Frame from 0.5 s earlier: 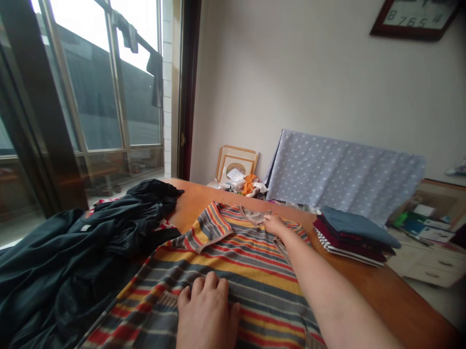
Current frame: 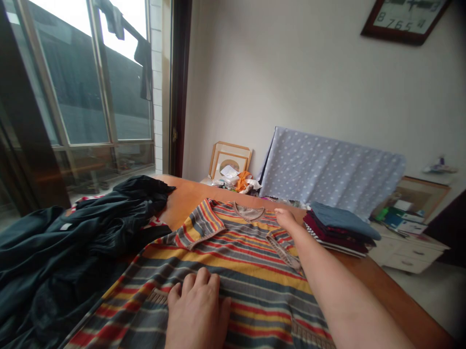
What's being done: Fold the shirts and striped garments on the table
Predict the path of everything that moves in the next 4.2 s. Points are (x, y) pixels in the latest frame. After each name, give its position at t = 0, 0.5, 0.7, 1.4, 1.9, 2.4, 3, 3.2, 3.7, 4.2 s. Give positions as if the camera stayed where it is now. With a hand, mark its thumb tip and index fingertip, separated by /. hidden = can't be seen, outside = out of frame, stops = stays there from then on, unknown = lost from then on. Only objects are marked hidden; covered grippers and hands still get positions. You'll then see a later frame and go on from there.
multicolored striped short-sleeved shirt: (229, 278) (232, 285) (232, 287) (239, 303) (241, 319) (241, 326) (244, 311) (246, 306) (240, 315) hidden
right hand: (271, 213)/(273, 210) (289, 237)/(285, 232) (297, 235)/(291, 234) (311, 291)/(310, 269) outside/(321, 318) outside outside outside outside outside

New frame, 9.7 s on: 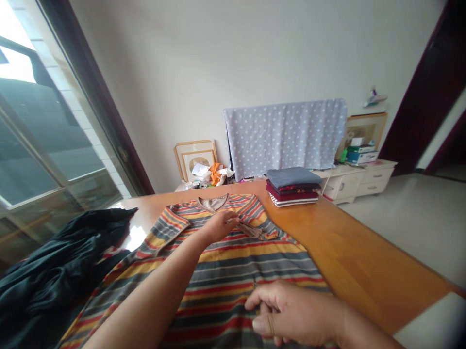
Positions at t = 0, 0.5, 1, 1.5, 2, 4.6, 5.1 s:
multicolored striped short-sleeved shirt: (211, 273) (213, 287) (213, 287) (205, 290) (210, 283) (223, 261) (226, 268)
left hand: (239, 220)/(241, 220) (225, 262)/(226, 258) (156, 337)/(166, 312) outside outside unknown
right hand: (257, 332)/(245, 314) (270, 273)/(269, 280) (269, 289)/(270, 292) (266, 285)/(274, 292) (268, 293)/(261, 283) (246, 195)/(246, 194) (246, 200)/(249, 190)

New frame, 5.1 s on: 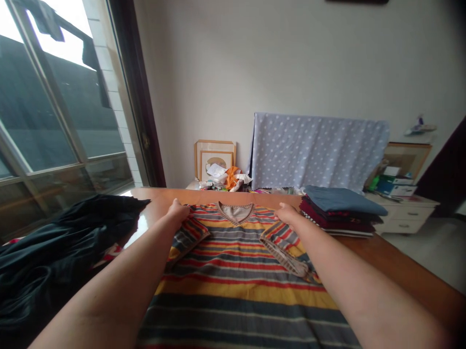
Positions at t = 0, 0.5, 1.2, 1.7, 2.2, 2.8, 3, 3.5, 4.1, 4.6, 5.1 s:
multicolored striped short-sleeved shirt: (237, 291) (235, 284) outside hidden hidden hidden hidden hidden hidden outside outside
left hand: (194, 210)/(181, 203) (193, 215)/(193, 211) outside unknown

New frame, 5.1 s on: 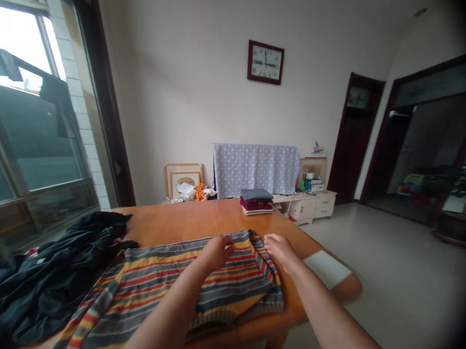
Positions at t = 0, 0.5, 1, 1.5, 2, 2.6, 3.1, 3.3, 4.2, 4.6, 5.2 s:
multicolored striped short-sleeved shirt: (178, 279) (195, 269) (192, 268) (191, 267) (190, 269) (192, 268) (191, 271) (192, 271) (191, 275) (191, 276) (189, 280)
left hand: (234, 248)/(234, 249) (253, 250)/(250, 250) (247, 247)/(243, 240) (246, 241)/(241, 237) unknown
right hand: (265, 238)/(262, 238) (256, 252)/(253, 243) (258, 236)/(255, 233) (251, 240)/(248, 240) (251, 236)/(248, 234) (250, 226)/(247, 225) (243, 238)/(243, 231) (242, 236)/(240, 228) (242, 239)/(243, 231) (252, 222)/(250, 220) (244, 257)/(245, 246)

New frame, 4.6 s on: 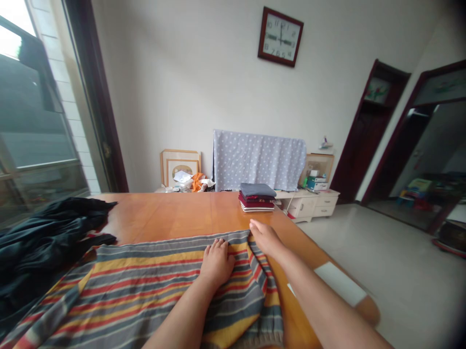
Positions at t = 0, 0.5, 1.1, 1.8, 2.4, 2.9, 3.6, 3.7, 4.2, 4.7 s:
multicolored striped short-sleeved shirt: (171, 285) (169, 290) (161, 295) (177, 296) (182, 293) (182, 293) (179, 294) (181, 294) (197, 286) (193, 287)
left hand: (230, 257)/(229, 244) (230, 254)/(229, 241) (213, 243)/(213, 241) (141, 266)/(127, 256) unknown
right hand: (250, 224)/(248, 220) (238, 265)/(240, 250) (239, 267)/(240, 253) stops

